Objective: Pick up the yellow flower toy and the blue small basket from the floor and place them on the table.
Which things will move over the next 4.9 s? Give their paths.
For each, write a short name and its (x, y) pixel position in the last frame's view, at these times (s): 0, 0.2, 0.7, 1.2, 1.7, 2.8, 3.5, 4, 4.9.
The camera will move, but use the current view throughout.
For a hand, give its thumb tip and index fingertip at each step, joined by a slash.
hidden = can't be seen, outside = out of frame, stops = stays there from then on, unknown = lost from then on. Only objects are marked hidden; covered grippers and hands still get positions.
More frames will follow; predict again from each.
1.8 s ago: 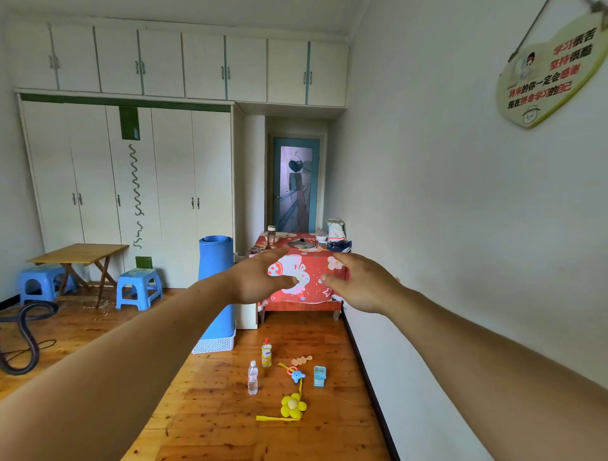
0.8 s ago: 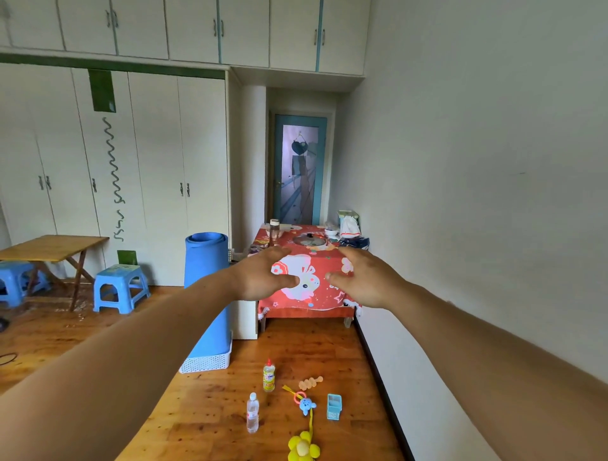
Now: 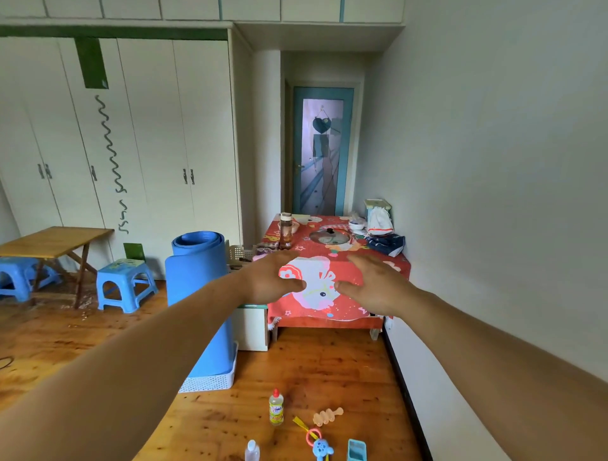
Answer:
yellow plush flower toy: outside outside outside outside outside outside outside outside (351, 267)
small blue basket: (356, 451) (356, 451) (356, 451) (356, 451) (356, 451) (356, 451) (347, 460) (349, 451) (387, 268)
left hand: (305, 282)/(298, 251) (298, 268)/(294, 244) (306, 302)/(302, 283) (306, 433)/(299, 409) outside outside outside outside/(306, 456) (334, 269)/(335, 249)
right hand: (332, 280)/(345, 251) (321, 269)/(335, 244) (320, 296)/(329, 277) (320, 417)/(329, 398) outside outside/(361, 438) outside/(355, 443) (343, 455)/(356, 434) (380, 270)/(392, 249)

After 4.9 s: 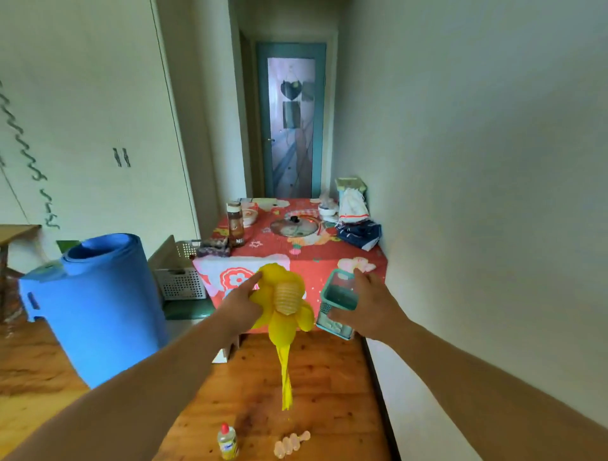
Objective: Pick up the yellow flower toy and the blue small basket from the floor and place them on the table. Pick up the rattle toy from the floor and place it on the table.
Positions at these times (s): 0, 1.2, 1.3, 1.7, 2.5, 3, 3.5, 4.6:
yellow plush flower toy: (284, 301) (316, 186) (322, 186) (329, 173) (312, 245) stops
small blue basket: (339, 303) (351, 194) (352, 194) (352, 198) (343, 240) stops
left hand: (255, 309)/(261, 272) (298, 189)/(299, 170) (303, 190)/(304, 172) (315, 177)/(311, 163) (309, 250)/(304, 243) (325, 226)/(316, 217) (320, 216)/(318, 204) (263, 388)/(255, 373)
right hand: (326, 311)/(348, 270) (343, 193)/(354, 178) (345, 192)/(356, 179) (346, 196)/(356, 185) (339, 240)/(347, 227) (341, 219)/(349, 210) (337, 216)/(349, 201) (278, 376)/(287, 354)

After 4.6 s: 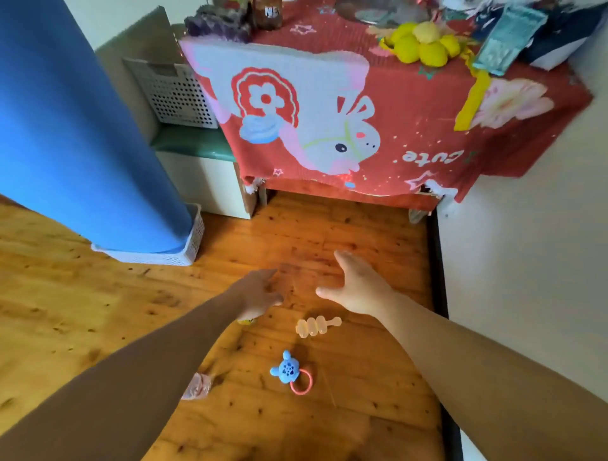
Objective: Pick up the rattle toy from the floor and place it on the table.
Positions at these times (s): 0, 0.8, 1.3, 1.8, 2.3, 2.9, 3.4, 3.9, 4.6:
blue rattle with pink ring: (292, 373) (295, 369) (296, 371) (296, 310) outside hidden outside outside outside
orange caterpillar-shaped rattle: (316, 326) (316, 326) (315, 341) (320, 298) outside hidden outside outside outside
left hand: (285, 297)/(275, 266) (298, 371)/(284, 340) (297, 374)/(287, 343) (298, 315)/(283, 278) (400, 30)/outside unknown
right hand: (314, 288)/(334, 248) (307, 340)/(311, 310) (315, 347)/(313, 326) (315, 311)/(320, 282) (443, 24)/outside unknown

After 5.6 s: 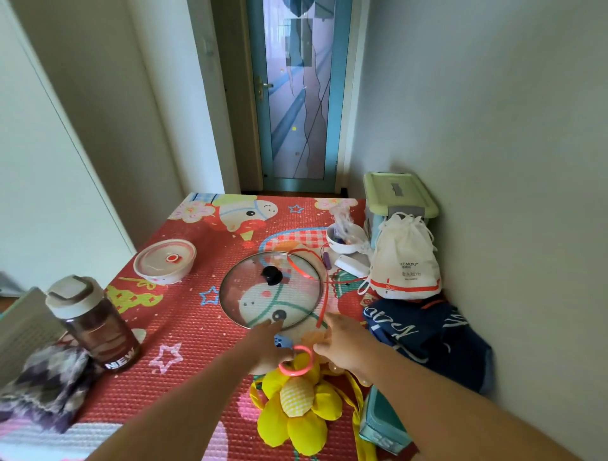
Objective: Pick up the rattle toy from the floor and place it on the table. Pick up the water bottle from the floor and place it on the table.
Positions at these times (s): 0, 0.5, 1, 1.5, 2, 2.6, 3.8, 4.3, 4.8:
orange caterpillar-shaped rattle: (319, 342) (335, 359) stops
left hand: (297, 353)/(280, 316) (280, 313)/(271, 259) (219, 444)/(211, 288) unknown
right hand: (312, 343)/(323, 314) (302, 293)/(324, 253) (278, 387)/(329, 226) unknown

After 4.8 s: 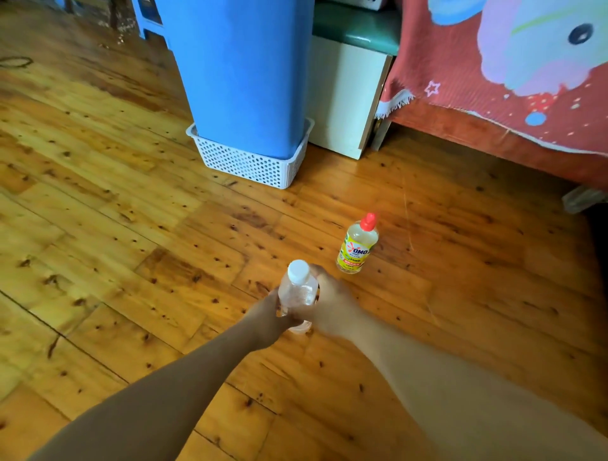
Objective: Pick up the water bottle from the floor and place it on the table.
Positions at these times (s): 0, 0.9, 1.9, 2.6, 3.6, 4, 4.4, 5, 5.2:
clear water bottle with white cap: (298, 295) hidden hidden hidden outside outside outside stops

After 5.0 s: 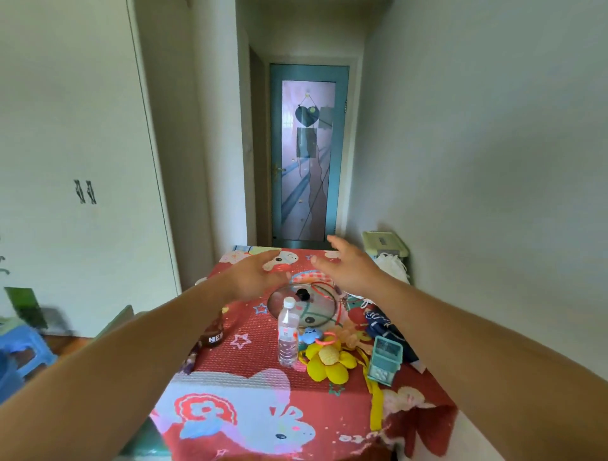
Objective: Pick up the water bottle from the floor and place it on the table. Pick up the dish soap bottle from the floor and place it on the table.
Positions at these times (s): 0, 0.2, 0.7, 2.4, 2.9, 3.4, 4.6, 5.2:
dish soap bottle with red cap: hidden hidden hidden outside outside outside (249, 307) (254, 321)
left hand: (291, 273)/(281, 252) (284, 305)/(286, 293) (196, 389)/(207, 360) unknown
right hand: (311, 255)/(327, 233) (311, 278)/(327, 251) (228, 337)/(257, 296) outside outside outside (247, 293)/(260, 274) (253, 316)/(260, 297)

